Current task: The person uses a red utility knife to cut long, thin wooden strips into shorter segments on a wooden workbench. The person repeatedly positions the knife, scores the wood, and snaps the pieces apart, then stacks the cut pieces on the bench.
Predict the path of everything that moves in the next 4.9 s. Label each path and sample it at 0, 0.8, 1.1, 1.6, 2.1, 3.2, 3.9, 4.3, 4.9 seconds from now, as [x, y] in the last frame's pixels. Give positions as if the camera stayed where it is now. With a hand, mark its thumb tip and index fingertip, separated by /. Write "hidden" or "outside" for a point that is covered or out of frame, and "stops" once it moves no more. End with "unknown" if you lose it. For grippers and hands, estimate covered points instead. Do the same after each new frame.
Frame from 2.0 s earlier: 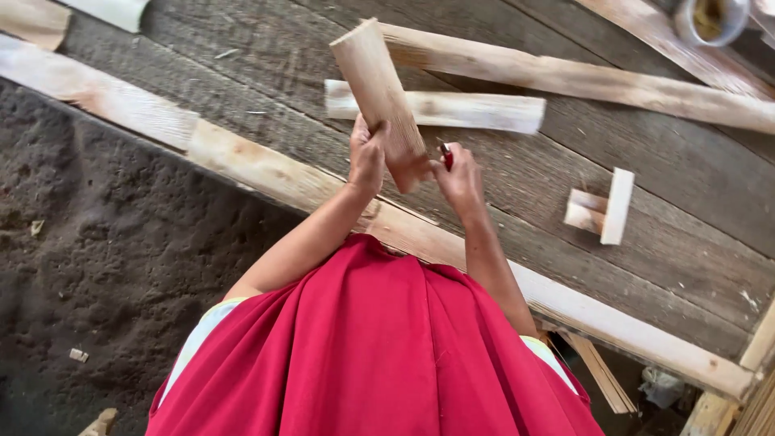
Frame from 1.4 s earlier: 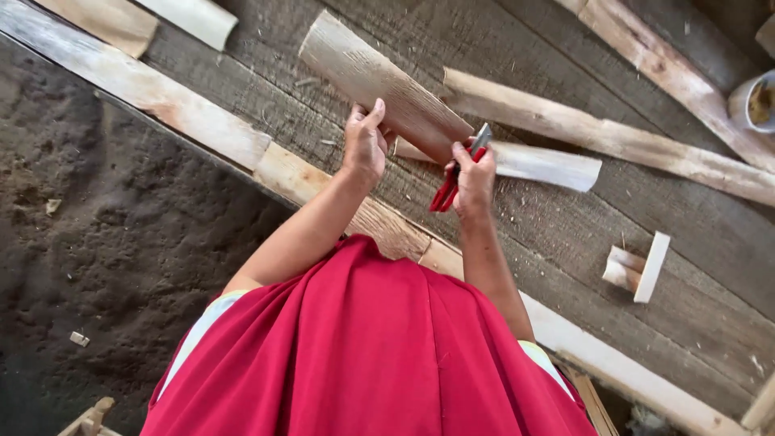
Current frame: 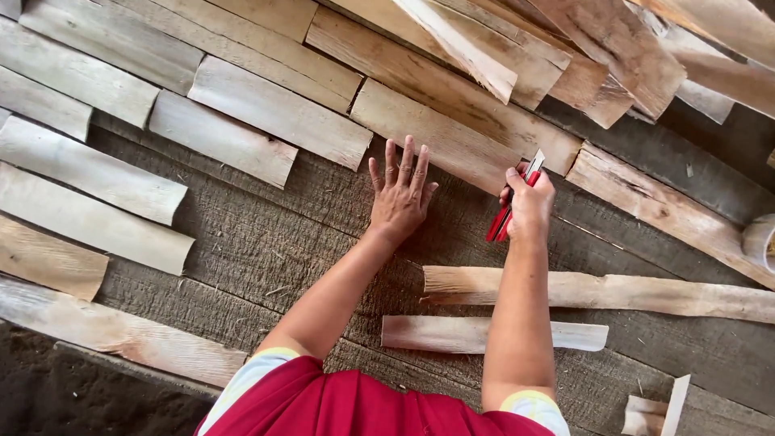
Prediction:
red utility knife: [516, 197] [515, 194] [515, 192] [514, 190] [515, 187] [514, 179] [523, 213] [473, 298] [552, 377]
narrow pale wooden strip: [487, 334] [487, 334] [487, 334] [487, 334] [487, 334] [487, 334] [487, 334] [499, 327] [519, 354]
left hand: [435, 185]/[426, 148] [439, 183]/[428, 145] [439, 184]/[428, 146] [440, 184]/[429, 146] [440, 184]/[428, 146] [441, 184]/[428, 146] [428, 194]/[427, 161] [441, 315]/[450, 305] [455, 366]/[476, 340]
right hand: [511, 169]/[517, 169] [507, 168]/[510, 166] [506, 167]/[509, 165] [504, 166]/[510, 164] [503, 166]/[510, 164] [485, 188]/[514, 158] [513, 201]/[515, 195] [473, 311]/[474, 308] [552, 391]/[555, 384]

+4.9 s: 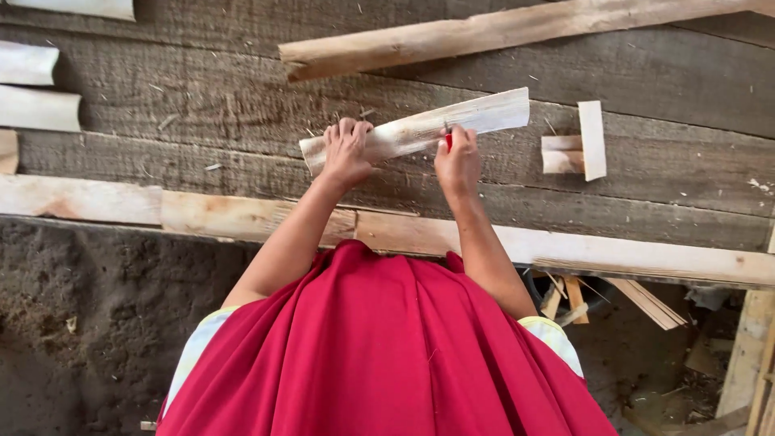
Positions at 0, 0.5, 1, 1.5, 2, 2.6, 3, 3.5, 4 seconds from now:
red utility knife: [448, 139] [479, 135] [514, 153] [520, 156] stops
narrow pale wooden strip: [414, 132] [425, 151] [400, 120] [402, 94] [365, 116] [373, 108] [388, 100] [379, 113] [403, 114]
left hand: [363, 165]/[369, 130] [395, 155]/[390, 144] [373, 112]/[358, 124] [396, 129]/[386, 141] [370, 119]/[383, 113] [390, 119]/[377, 96] [340, 80]/[326, 72] [346, 101]/[341, 80] [381, 95]/[384, 73]
right hand: [445, 144]/[445, 137] [478, 138]/[479, 121] [495, 122]/[519, 106] [485, 97]/[483, 134] [434, 142]/[444, 175] [418, 156]/[427, 161] [455, 125]/[445, 107] [430, 82]/[432, 68] [438, 86]/[442, 64]

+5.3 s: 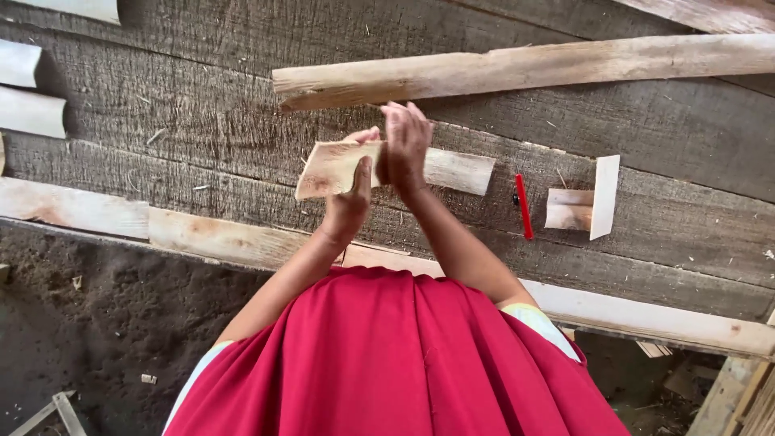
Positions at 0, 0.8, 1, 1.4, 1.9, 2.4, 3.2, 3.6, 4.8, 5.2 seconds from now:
narrow pale wooden strip: [394, 166] [403, 164] [401, 165] [377, 158] [360, 155] [371, 160] [398, 161] [397, 157] [399, 153] [393, 161]
left hand: [375, 156]/[378, 142] [373, 153]/[381, 135] [376, 157]/[384, 143] [348, 126]/[331, 120] [327, 147]/[320, 118] [341, 146]/[333, 120] [347, 137]/[349, 114] [321, 137]/[328, 124] [389, 177]/[374, 138] [380, 191]/[377, 145]
right hand: [398, 117]/[381, 115] [435, 121]/[443, 94] [454, 123]/[472, 100] [410, 180]/[400, 161] [437, 127]/[442, 106] [390, 128]/[396, 99] [372, 124]/[379, 126] [378, 120]/[378, 127] [469, 151]/[482, 128] [493, 165]/[505, 160]

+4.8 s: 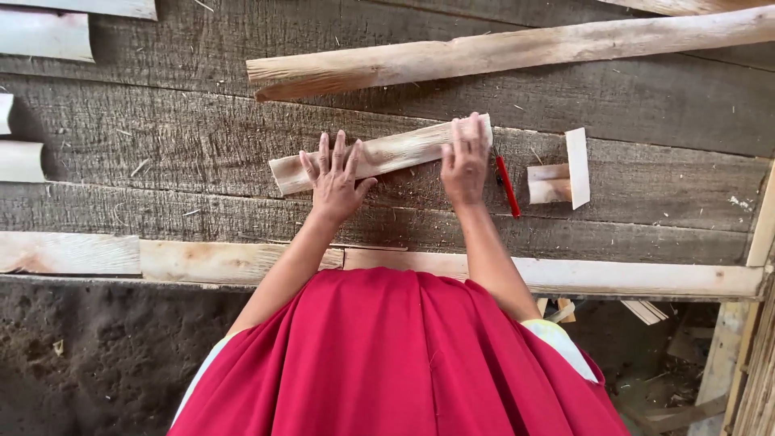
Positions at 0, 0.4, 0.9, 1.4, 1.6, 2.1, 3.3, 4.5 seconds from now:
narrow pale wooden strip: [383, 154] [377, 162] [389, 189] [387, 181] [386, 192] [351, 170] [350, 206] [355, 203]
left hand: [377, 178]/[357, 143] [369, 193]/[360, 149] [403, 185]/[386, 180] [404, 183]/[381, 172] [406, 195]/[386, 182] [413, 201]/[409, 202] [410, 207]/[395, 187] [407, 197]/[395, 175]
right hand: [448, 143]/[456, 120] [472, 153]/[482, 147] [480, 182]/[482, 173] [491, 178]/[491, 168] [492, 178]/[489, 172] [464, 183]/[465, 182] [436, 154]/[437, 142] [404, 150]/[405, 141]

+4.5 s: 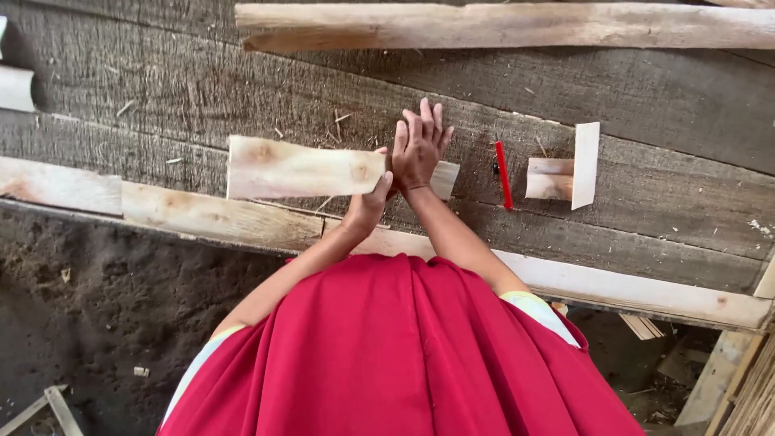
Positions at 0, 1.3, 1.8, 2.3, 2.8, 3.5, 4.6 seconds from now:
red utility knife: [503, 174] [533, 181] [593, 197] [489, 201] [451, 220] [457, 207] [475, 187]
narrow pale wooden strip: [341, 172] [393, 160] [459, 165] stops
short flat rectangular wood piece: [585, 165] [585, 165] [598, 154] [463, 149] [422, 175] [419, 172] [416, 172]
left hand: [394, 173]/[386, 148] [429, 159]/[433, 159] [493, 179]/[495, 206] [404, 181]/[407, 154] [426, 190]/[420, 159] [428, 194]/[418, 159] [422, 199]/[424, 165]
right hand: [399, 123]/[403, 114] [527, 192]/[540, 174] [589, 195]/[596, 194] [476, 183]/[483, 178] [433, 203]/[442, 200] [450, 191]/[450, 192] [482, 165]/[477, 166]

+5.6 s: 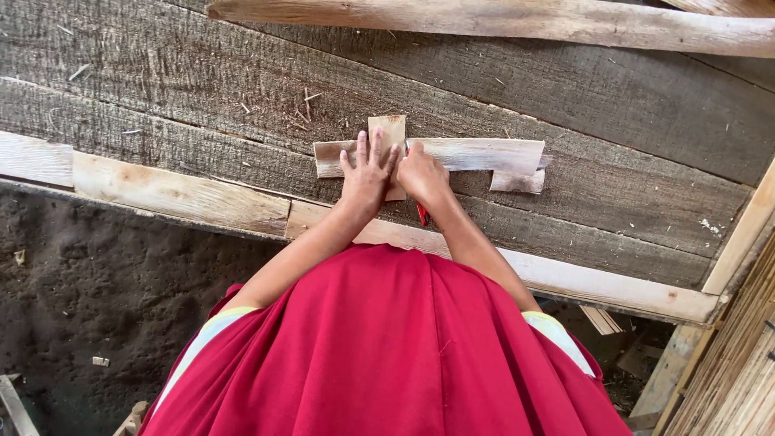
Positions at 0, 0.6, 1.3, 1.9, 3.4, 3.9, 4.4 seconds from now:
red utility knife: [415, 191] [419, 221] [417, 196] [418, 220] [419, 184] [449, 200] [449, 200]
narrow pale wooden strip: [429, 154] [429, 154] [429, 154] [429, 154] [429, 154] [429, 154] [473, 158]
short flat rectangular wood piece: [389, 156] [388, 156] [388, 155] [387, 155] [386, 158] [386, 150] [366, 153]
short pale wood offcut with brown stain: hidden hidden hidden hidden [337, 161] [359, 155] [520, 138]
left hand: [384, 181]/[396, 151] [395, 185]/[396, 149] [388, 187]/[396, 149] [393, 184]/[395, 149] [366, 163]/[389, 119] [353, 160]/[360, 93] [435, 127]/[441, 103]
right hand: [406, 161]/[409, 159] [413, 202]/[416, 201] [404, 164]/[409, 161] [412, 198]/[415, 198] [414, 185]/[423, 181] [380, 193]/[399, 148] [414, 159]/[414, 144]

